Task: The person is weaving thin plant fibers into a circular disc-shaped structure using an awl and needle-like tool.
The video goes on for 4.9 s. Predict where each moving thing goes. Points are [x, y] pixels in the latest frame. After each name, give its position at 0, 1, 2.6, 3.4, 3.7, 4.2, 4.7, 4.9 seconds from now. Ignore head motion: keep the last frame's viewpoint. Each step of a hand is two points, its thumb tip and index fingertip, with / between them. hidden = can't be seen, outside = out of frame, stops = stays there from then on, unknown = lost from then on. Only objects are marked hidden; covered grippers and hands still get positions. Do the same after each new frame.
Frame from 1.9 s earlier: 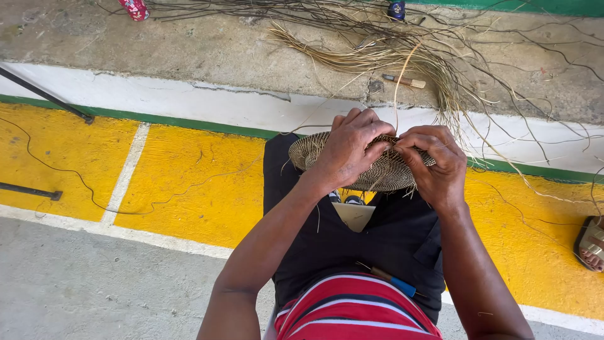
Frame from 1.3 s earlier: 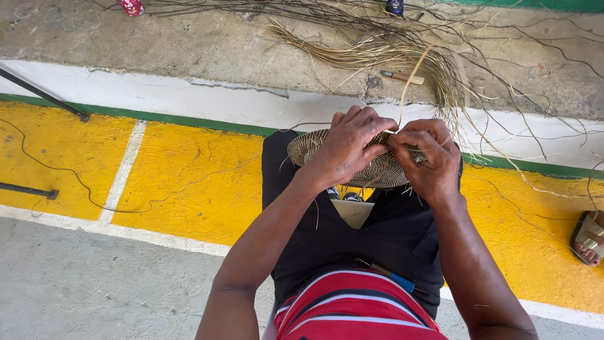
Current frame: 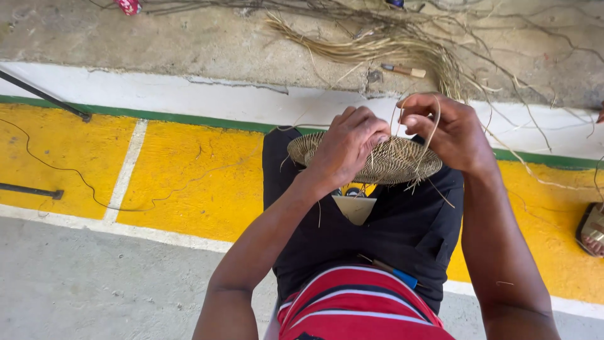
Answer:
woven fiber disc: [364, 158] [367, 158] [373, 149] [368, 152] [366, 153] [370, 157] stops
blue-handled awl: [394, 272] [394, 272] [394, 272] [386, 266] [387, 269] [419, 194] [409, 172] [409, 174]
long pale fiber strand: [434, 118] [396, 99] hidden [463, 155] stops
left hand: [384, 138]/[384, 133] [383, 142]/[397, 134] [381, 122]/[392, 118] [391, 136]/[379, 120] [385, 135]/[374, 122] [399, 149]/[391, 131] [396, 150]/[389, 134] [396, 152]/[389, 136]
right hand: [408, 123]/[401, 112] [415, 43]/[411, 60] [555, 16]/outside [393, 268]/[387, 263] [394, 276]/[388, 269] [421, 206]/[412, 171] [409, 180]/[408, 158] [411, 181]/[408, 159]

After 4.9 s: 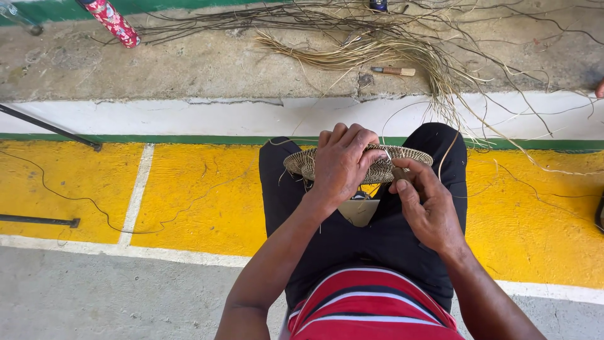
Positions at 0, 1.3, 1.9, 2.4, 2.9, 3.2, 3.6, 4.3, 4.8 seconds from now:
blue-handled awl: [399, 176] [393, 174] [389, 176] [385, 177] [386, 185] [382, 178] [380, 178] [379, 182] [371, 176]
left hand: [384, 155]/[375, 141] [377, 155]/[367, 139] [376, 158]/[364, 140] [372, 156]/[360, 142] [370, 158]/[360, 143] [371, 156]/[356, 142] [370, 157]/[360, 145] [365, 155]/[356, 142] [361, 153]/[352, 140]
right hand: [401, 183]/[396, 161] [394, 181]/[388, 155] [393, 181]/[386, 155] [389, 184]/[381, 156] [388, 177]/[379, 156] [387, 183]/[379, 156] [382, 180]/[377, 156] [381, 173]/[374, 153] [375, 175]/[370, 151]

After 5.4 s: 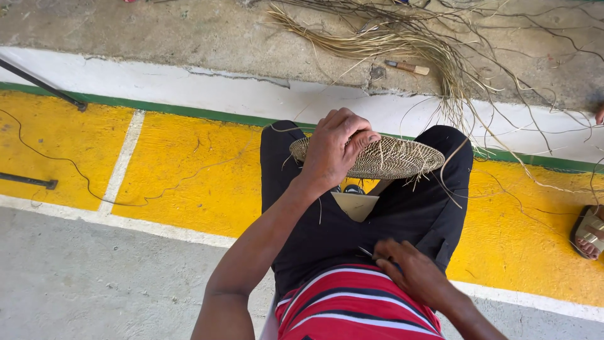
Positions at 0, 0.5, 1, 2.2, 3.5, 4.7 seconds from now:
woven fiber disc: [367, 156] [373, 168] [365, 166] [364, 165] [366, 159] [366, 159]
long pale fiber strand: [454, 153] [454, 153] [454, 153] [450, 171] [591, 139] [413, 105]
left hand: [378, 139]/[369, 132] [377, 158]/[363, 153] [370, 165]/[354, 162] [368, 151]/[391, 145] [385, 138]/[398, 135] [381, 140]/[399, 131]
right hand: [379, 264]/[379, 246] [396, 166]/[405, 152] [390, 164]/[402, 159] [416, 161]/[417, 154] outside/[596, 74] [412, 152]/[422, 150]

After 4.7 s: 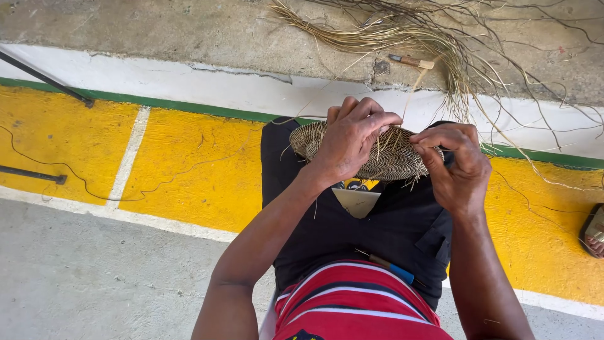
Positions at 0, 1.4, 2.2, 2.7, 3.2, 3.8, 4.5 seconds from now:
long pale fiber strand: [412, 94] [427, 191] [403, 107] [411, 87] [423, 57] [418, 87] [416, 105]
right hand: [413, 144]/[423, 143] [401, 130]/[391, 127] [413, 65]/[406, 78] unknown

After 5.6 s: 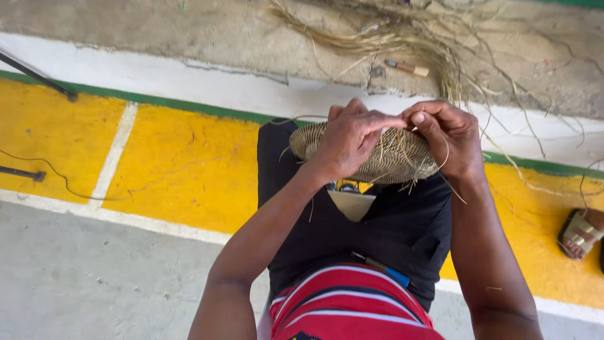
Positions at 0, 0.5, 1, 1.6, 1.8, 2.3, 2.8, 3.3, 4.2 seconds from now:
long pale fiber strand: [444, 159] [385, 102] [459, 55] [406, 90] [407, 90] [407, 104] [421, 163] [413, 155] [409, 105]
left hand: [384, 133]/[405, 125] [378, 136]/[398, 128] [376, 131]/[394, 122] [382, 126]/[393, 117] [382, 127]/[392, 118] [385, 127]/[396, 118] [384, 129]/[398, 119] [378, 129]/[398, 119] [383, 130]/[403, 122]
right hand: [411, 124]/[406, 115] outside [580, 0]/outside [408, 134]/[413, 129] [408, 131]/[412, 127] [406, 136]/[406, 130] [415, 127]/[411, 114] [416, 68]/[410, 69] [458, 54]/[435, 78]

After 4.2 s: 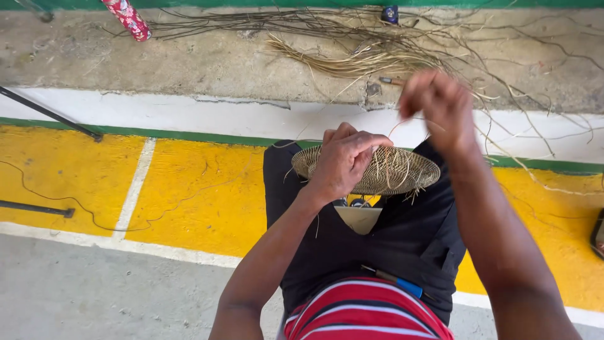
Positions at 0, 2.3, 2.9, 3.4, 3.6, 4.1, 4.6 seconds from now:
long pale fiber strand: [396, 127] [386, 103] [378, 89] [386, 131] [386, 134] [388, 132] [399, 178]
left hand: [375, 152]/[391, 143] [371, 141]/[378, 136] [369, 140]/[378, 136] [373, 145]/[381, 139] [374, 147]/[382, 139] [374, 148]/[383, 136] [373, 152]/[384, 143]
right hand: [434, 80]/[417, 101] [461, 94]/[473, 91] [418, 75]/[439, 12] [389, 156]/[392, 150] [388, 159]/[390, 152] [385, 154]/[390, 147] [389, 140]/[381, 130]

